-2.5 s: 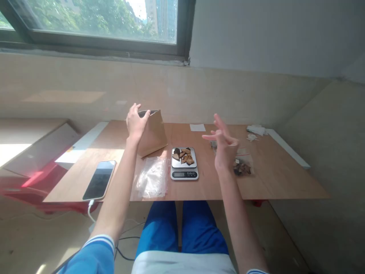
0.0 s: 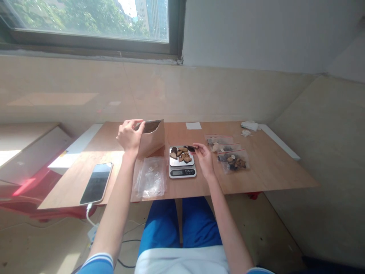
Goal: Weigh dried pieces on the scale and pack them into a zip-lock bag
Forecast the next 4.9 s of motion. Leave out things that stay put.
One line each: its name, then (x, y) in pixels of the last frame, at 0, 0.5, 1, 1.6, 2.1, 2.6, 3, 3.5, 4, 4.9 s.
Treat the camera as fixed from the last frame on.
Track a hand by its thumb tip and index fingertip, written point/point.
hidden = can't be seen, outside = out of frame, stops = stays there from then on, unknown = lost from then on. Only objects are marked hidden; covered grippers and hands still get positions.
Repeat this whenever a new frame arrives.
clear zip-lock bag: (151, 178) (151, 178) (151, 178) (151, 178) (151, 178) (153, 169) (159, 167) (164, 163) (165, 161) (163, 160)
small brown dried slice: (191, 148) (186, 167) (190, 159) (204, 158) stops
left hand: (142, 123)/(140, 122) (185, 170)/(186, 167) (172, 164)/(170, 163) (169, 163)/(174, 159) (164, 176)/(160, 174) (164, 176)/(163, 178) (156, 172)/(154, 173) (156, 157)/(154, 159) stops
right hand: (195, 147)/(194, 145) (188, 167)/(187, 167) (187, 159)/(186, 158) (202, 156)/(202, 157) (201, 183)/(199, 197) (173, 181)/(171, 178) (169, 166)/(168, 171) (189, 158)/(185, 153) (188, 158)/(185, 156) (179, 152)/(179, 151)

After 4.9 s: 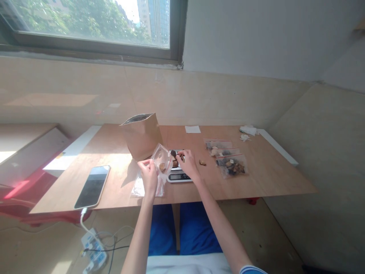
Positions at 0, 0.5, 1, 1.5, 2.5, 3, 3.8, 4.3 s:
clear zip-lock bag: (161, 164) (161, 164) (164, 167) (160, 168) (161, 167) (164, 168) (159, 169) (155, 169)
bunch of brown dried pieces: (177, 158) (179, 156) (178, 156) (169, 160) (163, 168) (165, 167) (160, 169) (154, 169)
left hand: (153, 159)/(150, 162) (153, 161)/(150, 163) (156, 161)/(154, 164) (150, 165)/(148, 167) (151, 163)/(148, 166) (156, 165)/(153, 166) (151, 164)/(148, 167) (143, 165)/(140, 169)
right hand: (178, 155)/(178, 154) (178, 161)/(180, 159) (176, 152)/(177, 151) (171, 149)/(166, 148) (178, 151)/(177, 156) (182, 137)/(182, 146) (157, 156)/(161, 166) (169, 160)/(165, 156)

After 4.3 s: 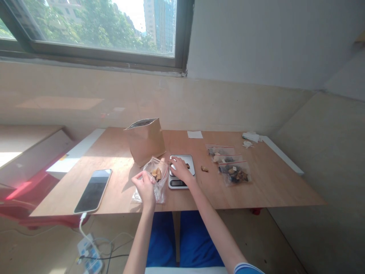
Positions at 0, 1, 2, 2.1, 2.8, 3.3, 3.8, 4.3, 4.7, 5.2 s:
clear zip-lock bag: (157, 174) (161, 174) (163, 173) (165, 179) (172, 178) (175, 181) (177, 180) (180, 186) (182, 184) (182, 183)
bunch of brown dried pieces: (156, 174) (160, 174) (164, 174) (166, 179) (171, 182) (173, 187) (179, 185) (182, 191) (184, 190) (183, 188)
left hand: (145, 170)/(142, 174) (151, 170)/(147, 174) (159, 172)/(155, 176) (164, 174)/(163, 176) (161, 177)/(162, 168) (166, 179)/(164, 176) (159, 176)/(162, 174) (162, 172)/(164, 174) stops
right hand: (171, 165)/(167, 161) (185, 167)/(182, 165) (167, 190)/(171, 167) (172, 183)/(169, 167) (191, 173)/(189, 175) (197, 174)/(195, 176) (197, 171)/(191, 172) (201, 172)/(195, 171) (206, 172)/(200, 171) (206, 172)/(201, 171)

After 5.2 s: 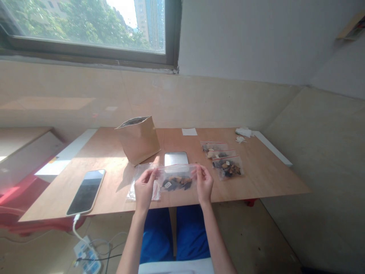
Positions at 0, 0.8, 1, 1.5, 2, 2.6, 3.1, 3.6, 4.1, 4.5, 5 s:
left hand: (157, 170)/(159, 172) (158, 170)/(159, 174) (160, 171)/(161, 173) (161, 172)/(161, 172) (164, 174)/(164, 173) (164, 175)/(166, 176) (166, 178)/(166, 178) (167, 179)/(169, 180) (169, 179)/(170, 179) (172, 180)/(172, 180) (173, 180)/(174, 179)
right hand: (199, 167)/(194, 167) (196, 167)/(193, 168) (196, 167)/(193, 168) (196, 167)/(193, 169) (192, 169)/(188, 170) (192, 170)/(190, 171) (187, 174)/(186, 176) (183, 177)/(183, 176) (183, 176)/(182, 177) (181, 178)/(180, 179) (177, 179)/(176, 178)

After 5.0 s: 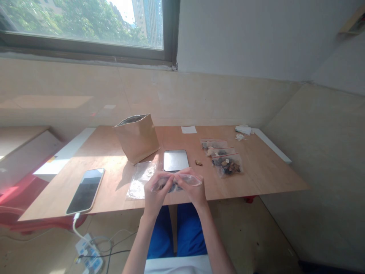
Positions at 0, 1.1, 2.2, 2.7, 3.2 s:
brown kraft paper pouch: (139, 139) (141, 135) (147, 147) (148, 151) (147, 151)
clear zip-lock bag: (175, 183) (234, 178) (235, 176) (235, 176) (237, 173)
bunch of brown dried pieces: (175, 186) (235, 182) (235, 180) (235, 180) (238, 178)
small brown dried slice: (198, 163) (198, 163) (179, 153) stops
left hand: (172, 179)/(173, 177) (154, 148)/(161, 147) (139, 143)/(138, 141) (140, 155)/(139, 155) (140, 155)/(140, 155)
right hand: (176, 177)/(175, 177) (251, 161)/(242, 171) (178, 156)/(176, 156) (208, 166)/(213, 160) (236, 176)/(235, 179)

